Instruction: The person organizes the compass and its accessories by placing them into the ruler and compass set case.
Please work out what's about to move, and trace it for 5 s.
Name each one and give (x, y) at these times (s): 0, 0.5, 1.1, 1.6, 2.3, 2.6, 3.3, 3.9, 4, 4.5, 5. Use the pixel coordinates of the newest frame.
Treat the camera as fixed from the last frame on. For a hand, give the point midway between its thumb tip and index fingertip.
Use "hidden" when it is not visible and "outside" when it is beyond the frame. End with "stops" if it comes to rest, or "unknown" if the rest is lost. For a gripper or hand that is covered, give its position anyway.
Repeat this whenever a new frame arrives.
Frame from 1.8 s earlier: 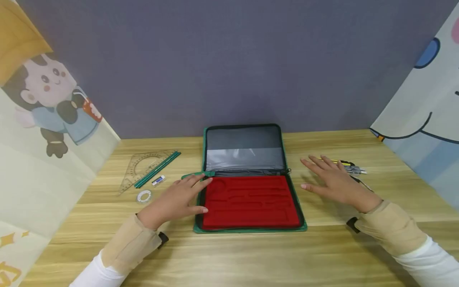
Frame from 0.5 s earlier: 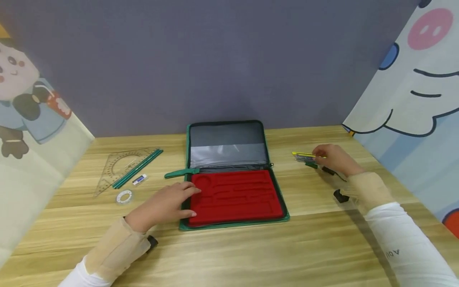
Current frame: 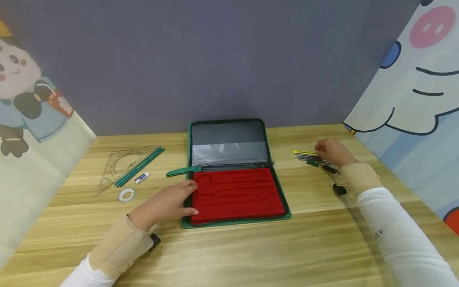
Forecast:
yellow utility knife: (306, 152) (306, 152) (304, 151) (304, 150) (305, 151) (305, 151) (292, 150) (272, 151) (269, 153) (257, 162) (242, 169)
left hand: (198, 202) (193, 195) (188, 195) stops
right hand: (320, 152) (319, 154) (318, 153) (314, 154) (316, 155) (316, 155) (303, 154) (282, 155) (279, 156) (266, 165) (251, 172)

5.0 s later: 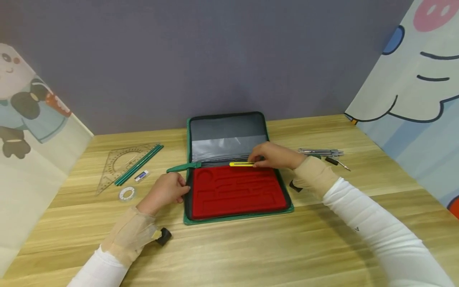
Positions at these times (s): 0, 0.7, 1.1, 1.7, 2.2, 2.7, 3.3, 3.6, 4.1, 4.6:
right hand: (253, 167) (247, 171) (248, 171) (249, 171) (249, 170) (263, 162) (322, 146) (338, 155) stops

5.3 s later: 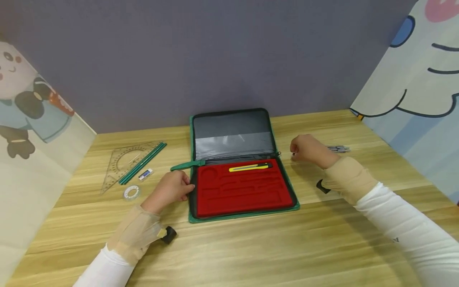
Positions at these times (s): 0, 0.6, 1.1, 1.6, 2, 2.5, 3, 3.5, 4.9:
small silver pencil sharpener: (293, 154) (245, 162) (227, 169) stops
right hand: (296, 156) (247, 166) (228, 171) (225, 170) (223, 171) (223, 171) (224, 171) (237, 167) (327, 153)

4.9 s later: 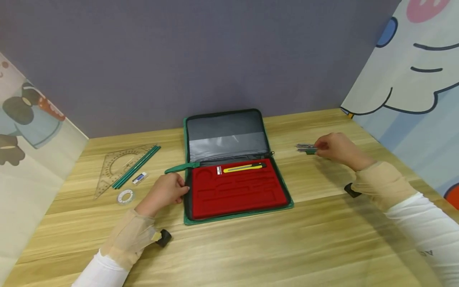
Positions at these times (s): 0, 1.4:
right hand: (318, 151) (330, 145)

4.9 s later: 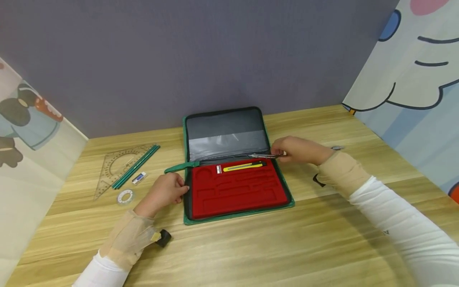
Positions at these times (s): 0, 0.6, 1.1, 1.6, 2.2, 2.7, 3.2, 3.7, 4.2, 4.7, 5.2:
silver metal compass: (267, 156) (247, 164) (236, 170) (233, 175) (234, 176) (234, 176) (236, 176) (238, 175) (244, 175) stops
silver metal divider compass: (338, 147) (338, 147) (338, 147) (338, 147) (338, 147) (338, 147) (338, 147) (338, 147) (338, 147) (338, 147) (307, 151)
right hand: (280, 157) (261, 166) (248, 173) (245, 175) (245, 176) (245, 175) (249, 175) (255, 174) (286, 159) (321, 150) (326, 151)

